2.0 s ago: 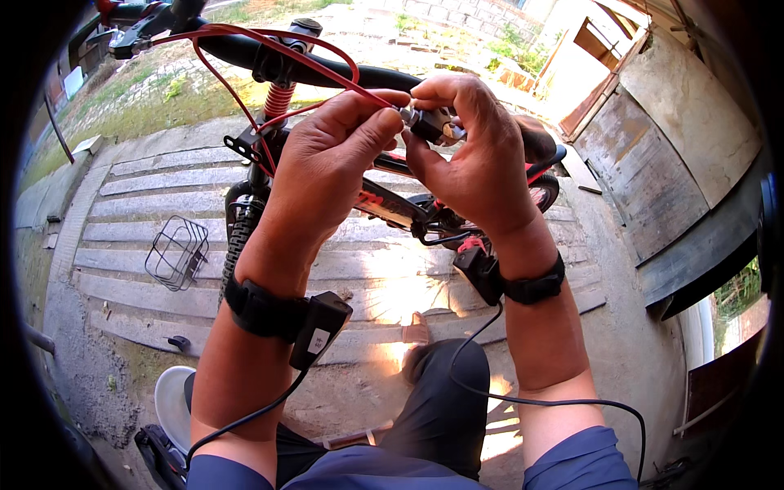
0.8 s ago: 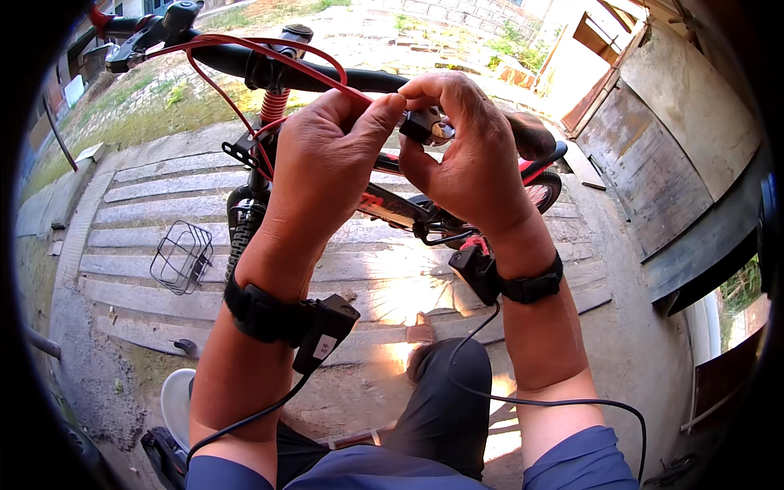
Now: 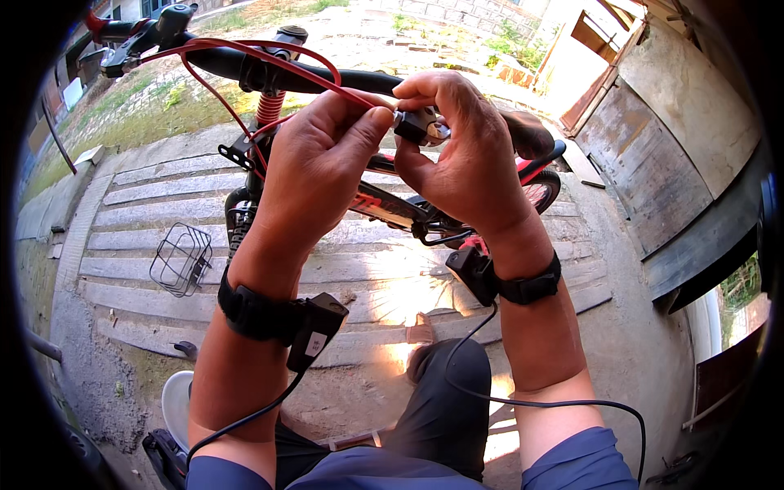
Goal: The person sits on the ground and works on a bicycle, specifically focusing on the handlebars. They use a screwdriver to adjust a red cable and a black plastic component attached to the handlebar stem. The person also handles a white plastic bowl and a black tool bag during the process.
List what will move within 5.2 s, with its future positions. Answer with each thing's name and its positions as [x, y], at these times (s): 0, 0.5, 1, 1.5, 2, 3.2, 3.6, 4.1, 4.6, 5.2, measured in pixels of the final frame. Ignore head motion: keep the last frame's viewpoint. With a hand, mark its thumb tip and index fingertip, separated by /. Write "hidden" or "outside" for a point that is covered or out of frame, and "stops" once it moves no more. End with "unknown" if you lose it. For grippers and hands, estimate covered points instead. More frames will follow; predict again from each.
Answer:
left hand: [389, 110]/[391, 106] [391, 110]/[390, 110] [373, 101]/[381, 114] [392, 106]/[395, 109] [390, 112]/[396, 107] [381, 111]/[395, 103] [384, 112]/[391, 114] [387, 111]/[389, 118] stops
right hand: [408, 140]/[408, 96] [410, 140]/[409, 95] [409, 141]/[408, 94] [406, 140]/[409, 99] [409, 139]/[411, 102] [399, 129]/[409, 108] [395, 128]/[409, 109] [391, 129]/[407, 115] [401, 126]/[408, 108] [392, 125]/[405, 115]

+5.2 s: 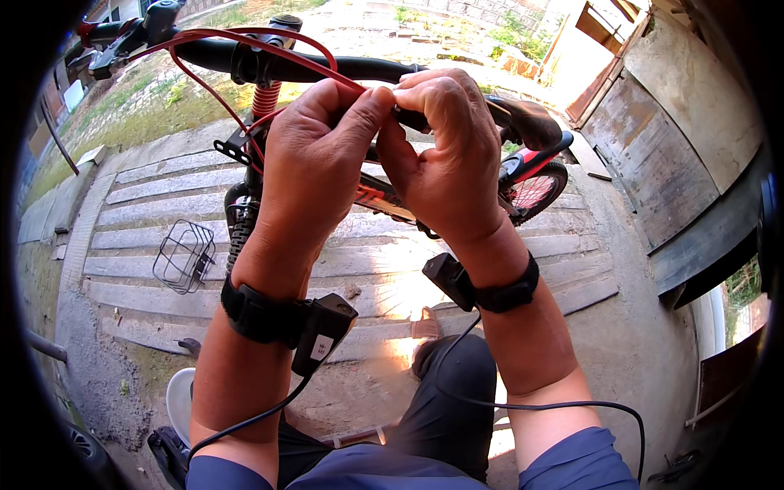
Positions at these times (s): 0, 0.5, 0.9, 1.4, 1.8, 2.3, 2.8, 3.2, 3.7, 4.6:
left hand: [383, 93]/[386, 107] [366, 84]/[375, 86] [359, 81]/[369, 89] [358, 84]/[368, 92] [377, 95]/[383, 103] [382, 99]/[386, 98] [383, 99]/[387, 100] [383, 98]/[386, 99] [383, 96]/[386, 97] [350, 75]/[369, 93]

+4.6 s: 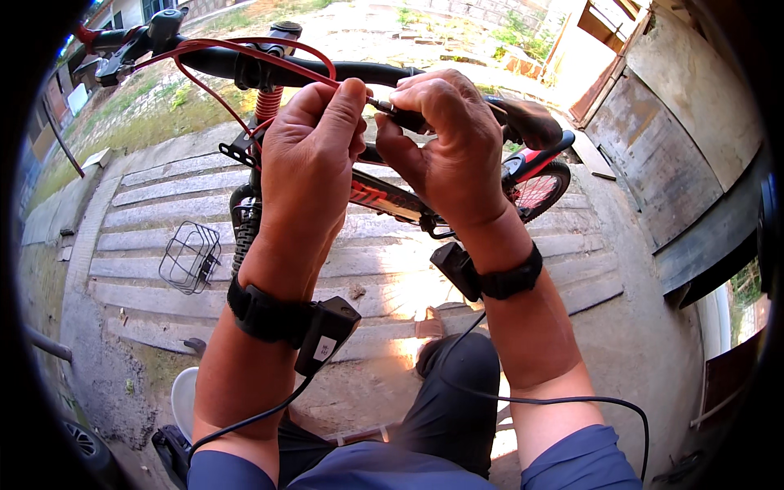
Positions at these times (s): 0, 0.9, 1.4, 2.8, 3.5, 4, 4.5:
black and red bicycle: [377, 196] [387, 191] [385, 189] [362, 185] [369, 188] [362, 191] [359, 195]
red brake cable: [314, 75] [291, 50] [275, 51] [281, 28] [273, 51] [265, 39] [244, 38]
left hand: [347, 80]/[366, 96] [316, 60]/[345, 74] [288, 61]/[342, 81] [320, 35]/[342, 70] [312, 52]/[339, 93] [297, 44]/[331, 80] [278, 40]/[311, 73]
right hand: [386, 119]/[403, 105] [385, 129]/[404, 107] [385, 129]/[404, 107] [376, 126]/[385, 103] [381, 134]/[396, 120] [375, 145]/[387, 101] [421, 124]/[433, 105]

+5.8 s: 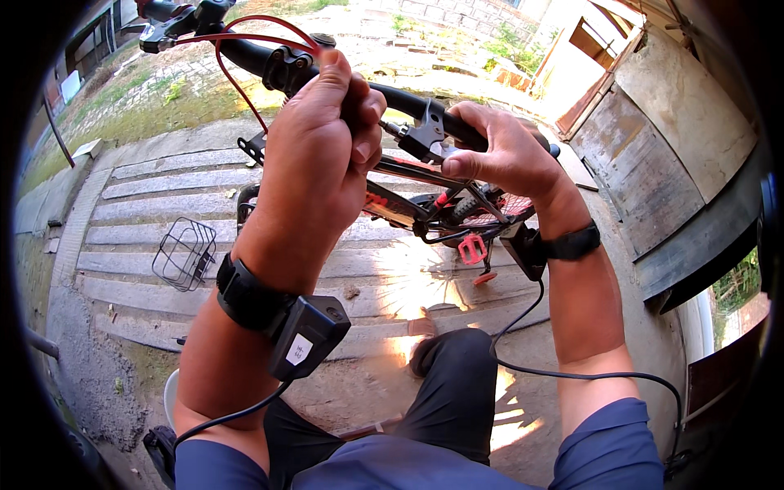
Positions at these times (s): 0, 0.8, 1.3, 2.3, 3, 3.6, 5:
black and red bicycle: [383, 205] [386, 208] [391, 210] [378, 203] [385, 186] [406, 148] [387, 164]
red brake cable: [294, 45] [291, 49] [294, 57] [301, 68] [271, 52] [241, 48] [234, 51]
left hand: [328, 55]/[357, 89] [326, 59]/[356, 93] [323, 72]/[358, 104] [330, 79]/[363, 101] [381, 145]/[386, 128] [368, 160]/[366, 137] [353, 150]/[357, 132]
right hand: [439, 165]/[452, 144] [449, 156]/[440, 134] [441, 134]/[450, 145] [443, 135]/[443, 141] [444, 138]/[444, 141] [444, 143]/[443, 140] [444, 141]/[461, 141]

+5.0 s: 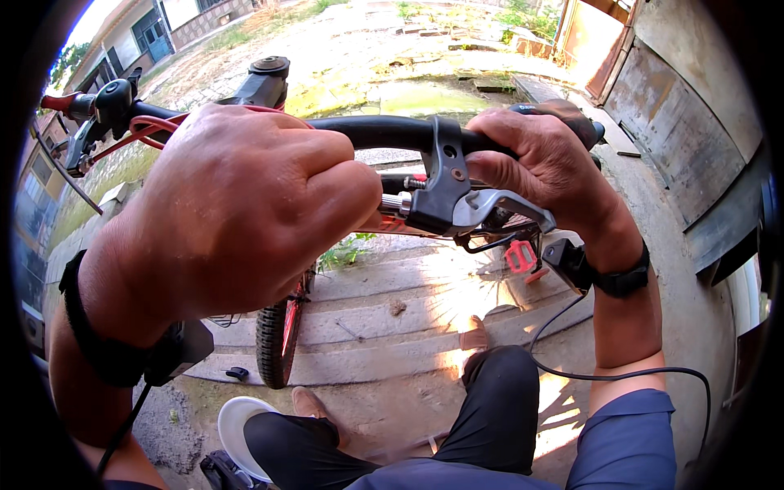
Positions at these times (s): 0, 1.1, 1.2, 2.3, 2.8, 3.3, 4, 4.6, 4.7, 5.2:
black and red bicycle: [390, 223] [388, 229] [390, 229] [389, 230] [378, 235] [372, 236] [372, 233] [359, 234] stops
red brake cable: [165, 124] [167, 131] [166, 128] [187, 124] [293, 123] stops
left hand: [338, 217]/[330, 199] [349, 215]/[333, 202] [348, 210]/[339, 195] [317, 213]/[352, 193] [374, 394]/[377, 389] [402, 412]/[399, 405] stops
right hand: [465, 171]/[491, 159] [466, 169]/[480, 154] [464, 165]/[478, 152] [464, 149]/[488, 140] [459, 146]/[472, 143] [472, 143]/[475, 144] [472, 144]/[472, 141] [480, 143]/[477, 144] stops

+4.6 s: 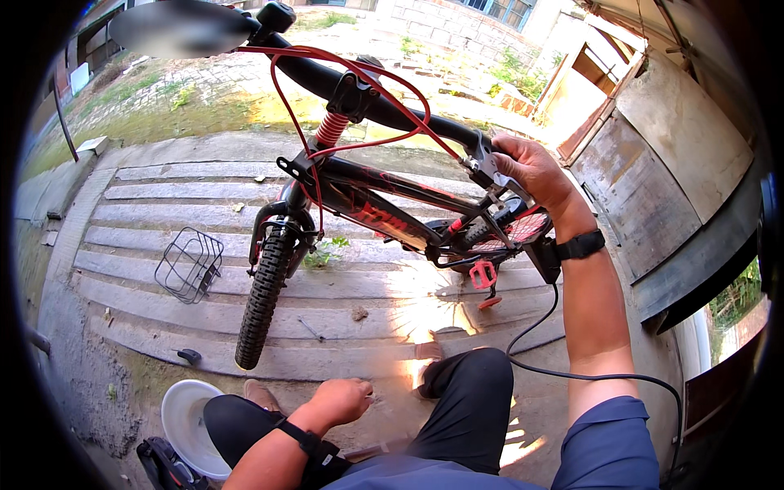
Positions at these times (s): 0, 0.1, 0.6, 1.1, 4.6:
black and red bicycle: [377, 214] [378, 215] [379, 213] [366, 211] [390, 194]
right hand: [488, 160]/[481, 164] [488, 160]/[480, 163] [487, 160]/[481, 163] [477, 155]/[472, 156] [564, 118]/[560, 149]

